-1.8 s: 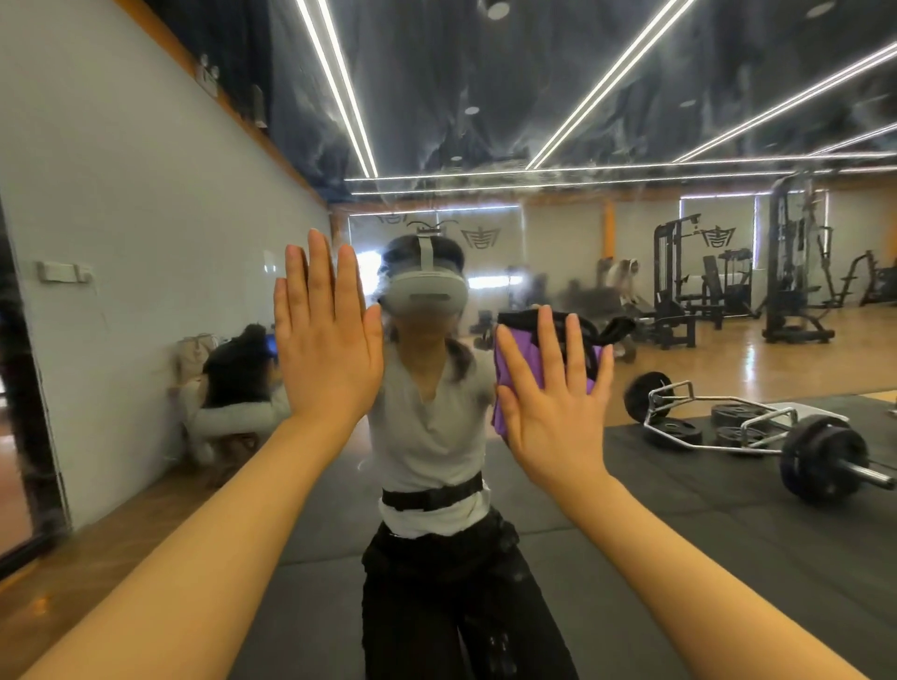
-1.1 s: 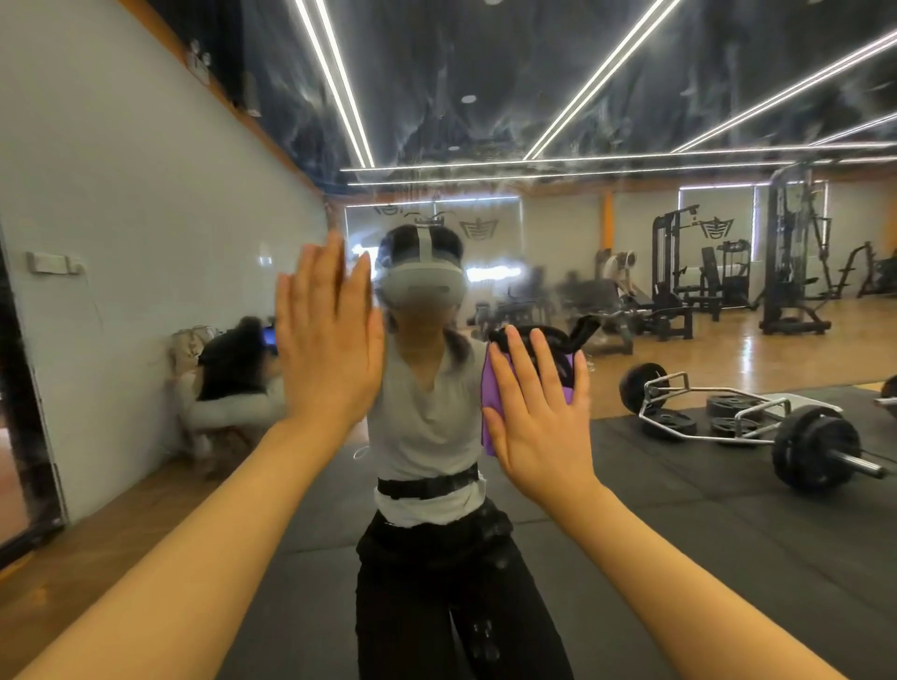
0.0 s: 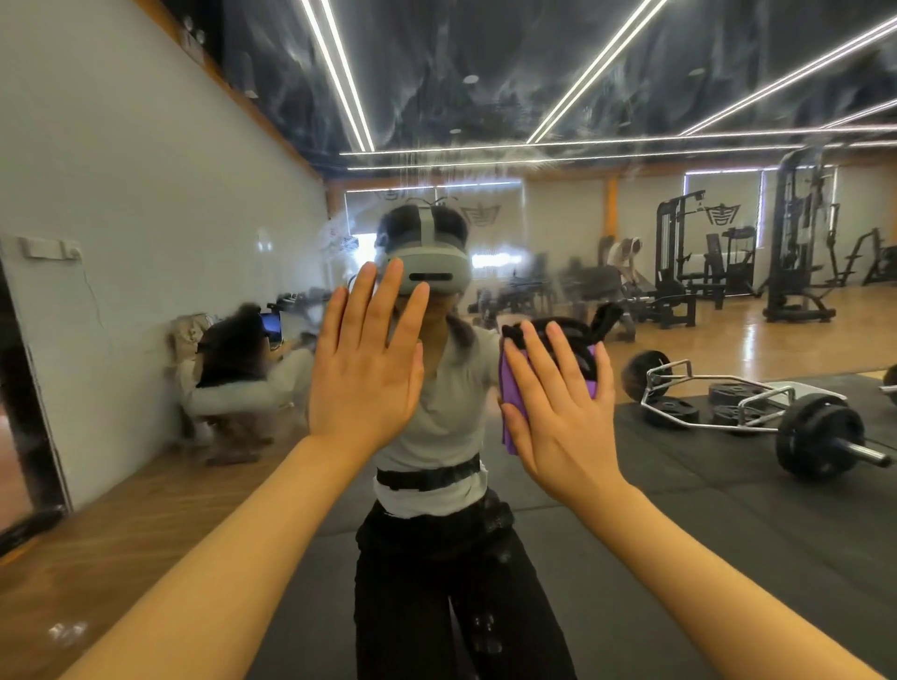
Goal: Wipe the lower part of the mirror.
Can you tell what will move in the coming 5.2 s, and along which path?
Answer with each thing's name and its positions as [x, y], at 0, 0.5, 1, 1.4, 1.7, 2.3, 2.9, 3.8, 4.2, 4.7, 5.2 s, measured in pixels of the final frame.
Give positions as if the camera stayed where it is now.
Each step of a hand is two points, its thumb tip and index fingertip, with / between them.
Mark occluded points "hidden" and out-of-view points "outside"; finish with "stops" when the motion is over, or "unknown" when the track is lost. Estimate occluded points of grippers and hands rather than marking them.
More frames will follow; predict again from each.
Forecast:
purple and black cleaning cloth: [549, 383] [538, 384] [537, 383] [611, 377] [612, 389] [600, 417] [604, 410] [598, 432] [618, 413] [624, 419] [615, 407]
right hand: [506, 391]/[516, 332] [496, 389]/[509, 334] [497, 388]/[513, 330] [573, 372]/[600, 321] [576, 386]/[604, 339] [573, 416]/[598, 363] [575, 409]/[610, 354] [573, 440]/[594, 382] [596, 420]/[605, 358] [603, 428]/[605, 367] [596, 408]/[603, 347]

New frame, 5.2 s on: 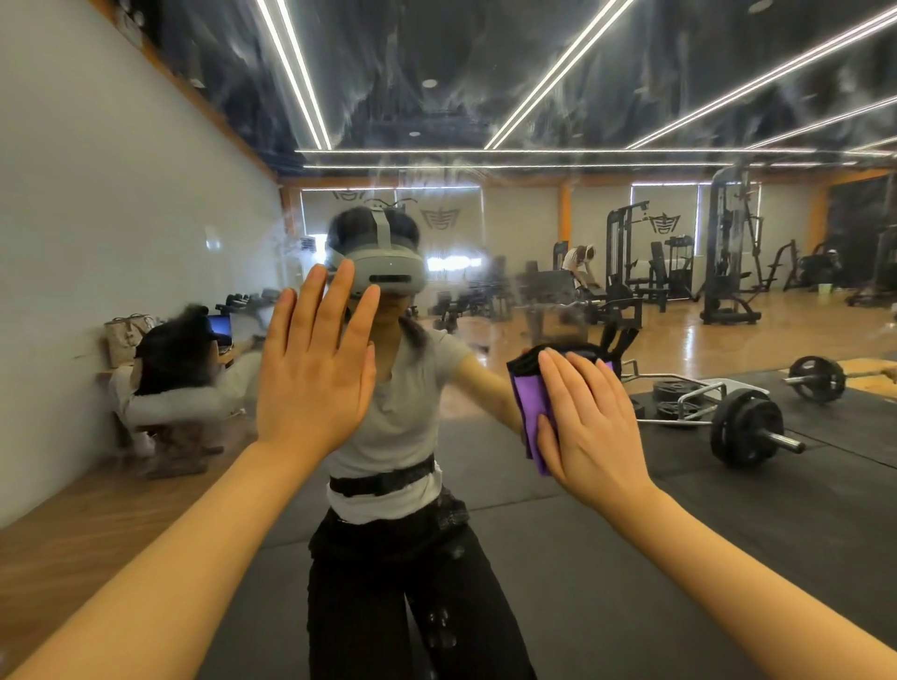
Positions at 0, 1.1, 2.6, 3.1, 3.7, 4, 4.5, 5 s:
purple and black cleaning cloth: [559, 404] [475, 360] [588, 297] [590, 302] [608, 220] [603, 207] [727, 191] [622, 239]
left hand: [365, 337]/[364, 276] [366, 339]/[366, 275] [376, 327]/[374, 274] [514, 246]/[525, 173] [525, 241]/[516, 200] [535, 230]/[510, 183] [538, 230]/[502, 179] [542, 229]/[507, 176]
right hand: [542, 405]/[548, 348] [437, 376]/[444, 318] [545, 290]/[564, 240] [546, 297]/[576, 247] [567, 235]/[577, 176] [575, 237]/[573, 172] [689, 204]/[703, 139] [588, 258]/[592, 193]

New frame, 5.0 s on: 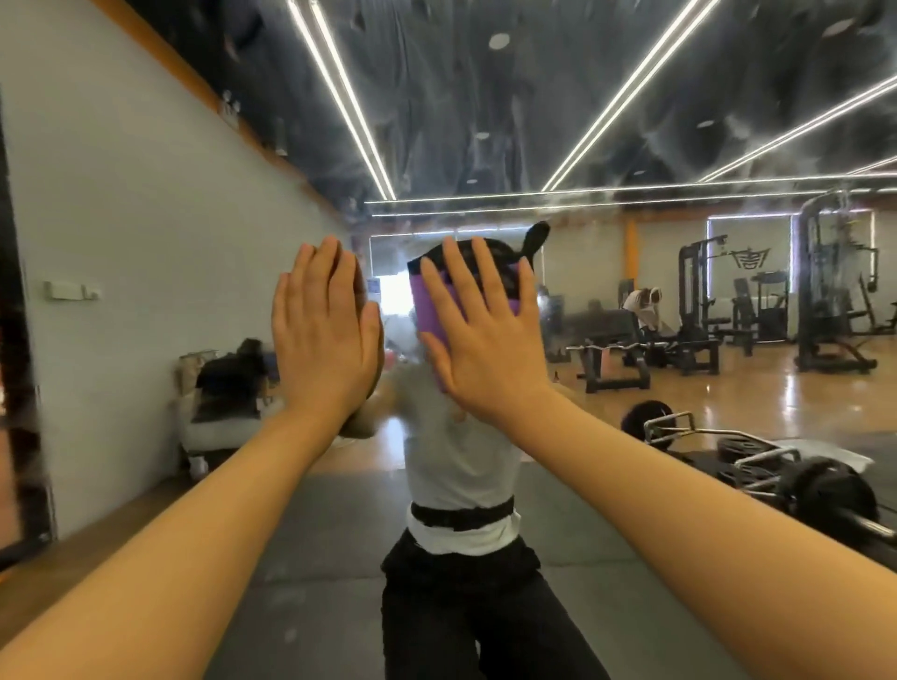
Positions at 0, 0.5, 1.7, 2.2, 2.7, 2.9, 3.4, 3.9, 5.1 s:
purple and black cleaning cloth: [468, 306] [550, 285] [422, 373] [546, 375] [421, 409] [479, 413] [568, 430] [512, 420] [419, 306]
left hand: [365, 299]/[336, 248] [299, 311]/[277, 251] stops
right hand: [427, 327]/[434, 260] [495, 285]/[520, 219] [389, 398]/[395, 326] [500, 385]/[527, 318] [380, 433]/[398, 364] [444, 440]/[457, 366] [521, 435]/[547, 374] [474, 444]/[486, 374] [386, 341]/[382, 273]

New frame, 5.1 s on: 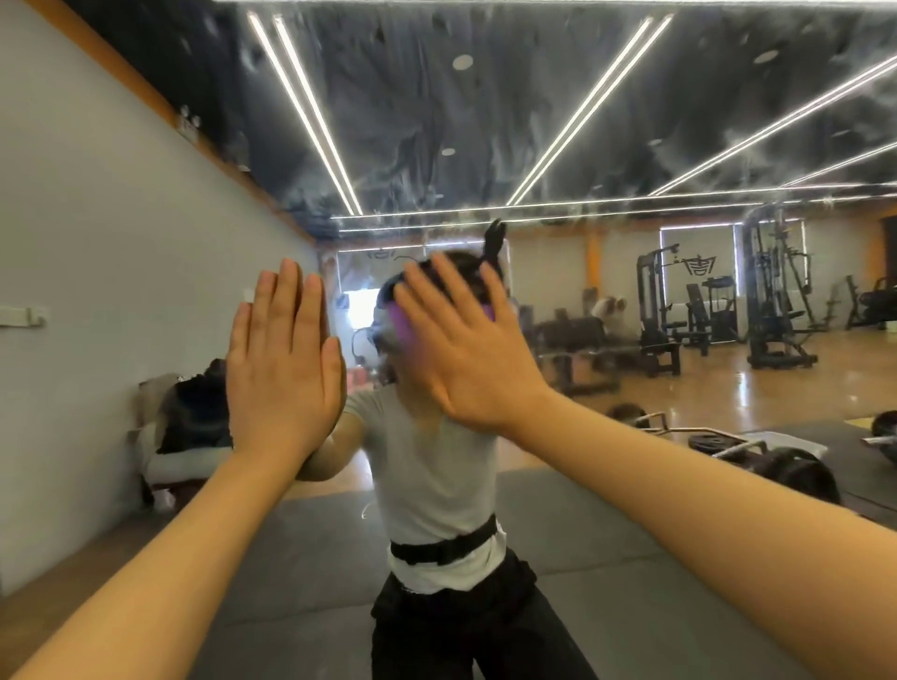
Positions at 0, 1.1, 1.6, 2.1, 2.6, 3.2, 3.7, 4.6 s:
purple and black cleaning cloth: [446, 315] [551, 284] [638, 288] [652, 309] [619, 244] [670, 284] [729, 313] [644, 399]
left hand: [326, 330]/[299, 266] [327, 329]/[299, 265] [348, 322]/[323, 257] [530, 314]/[524, 252] stops
right hand: [415, 353]/[407, 284] [511, 302]/[525, 233] [590, 300]/[612, 233] [611, 321]/[631, 258] [583, 256]/[587, 194] [631, 292]/[653, 233] [696, 302]/[731, 256] [607, 416]/[626, 351]

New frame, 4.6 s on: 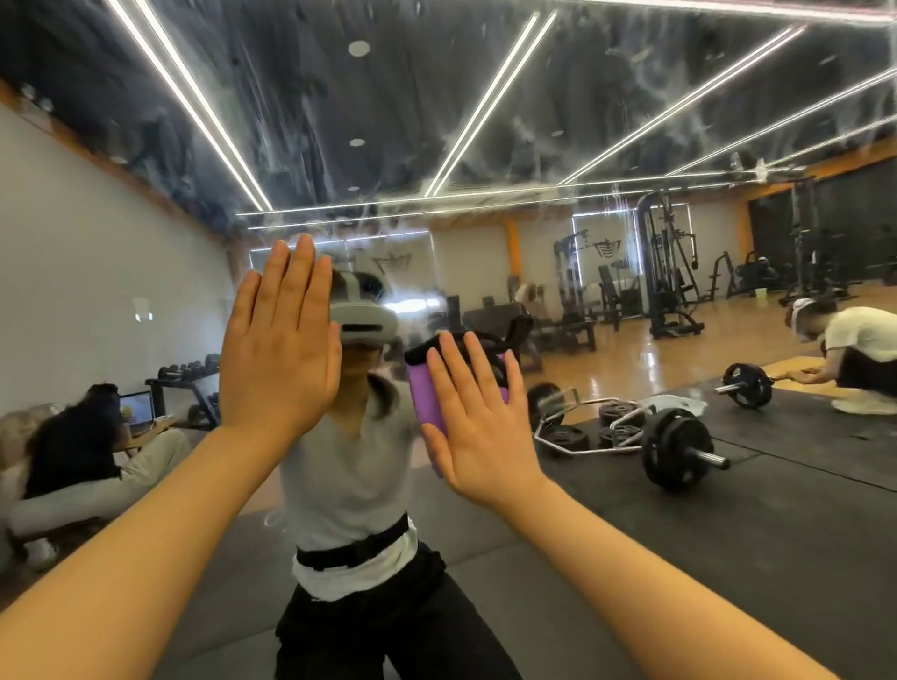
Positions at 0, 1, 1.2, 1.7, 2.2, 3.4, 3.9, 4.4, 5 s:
purple and black cleaning cloth: [460, 393] [572, 388] [578, 388] [635, 302] [645, 292] [682, 352] [690, 374] [689, 357] [702, 334]
left hand: [330, 317]/[312, 248] [448, 363]/[470, 306] [519, 365]/[528, 310] [559, 329]/[557, 275] [571, 327]/[553, 279] [568, 328]/[558, 277] [569, 327]/[553, 279] [567, 328]/[557, 277] [566, 330]/[560, 276]
right hand: [426, 414]/[439, 346] [539, 390]/[562, 339] [548, 386]/[569, 334] [608, 321]/[613, 261] [618, 316]/[620, 255] [651, 370]/[656, 314] [655, 386]/[666, 331] [655, 371]/[658, 318] [671, 335]/[684, 283]

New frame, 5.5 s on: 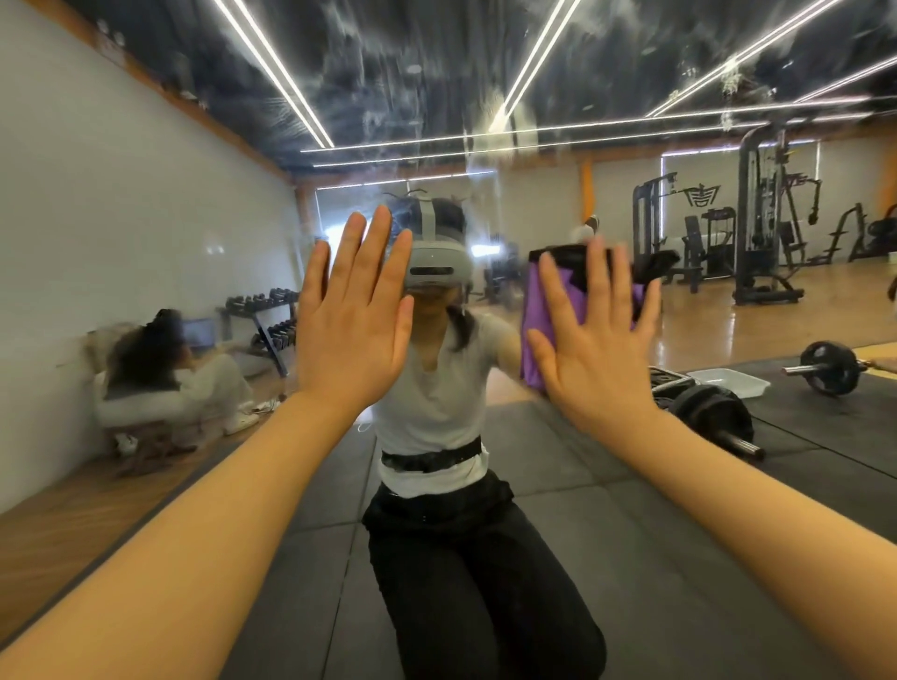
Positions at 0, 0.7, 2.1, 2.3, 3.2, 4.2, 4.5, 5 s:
purple and black cleaning cloth: [579, 315] [525, 313] [565, 272] [586, 310] [647, 370] [636, 356] [633, 372] [627, 375]
left hand: [404, 289]/[395, 222] [402, 289]/[392, 222] [404, 290]/[391, 224] [403, 290]/[392, 224] [505, 273]/[511, 209] stops
right hand: [532, 321]/[552, 253] [484, 323]/[485, 261] [526, 279]/[537, 207] [547, 314]/[569, 247] [604, 380]/[629, 311] [598, 366]/[602, 302] [583, 383]/[603, 315] [579, 386]/[594, 320]

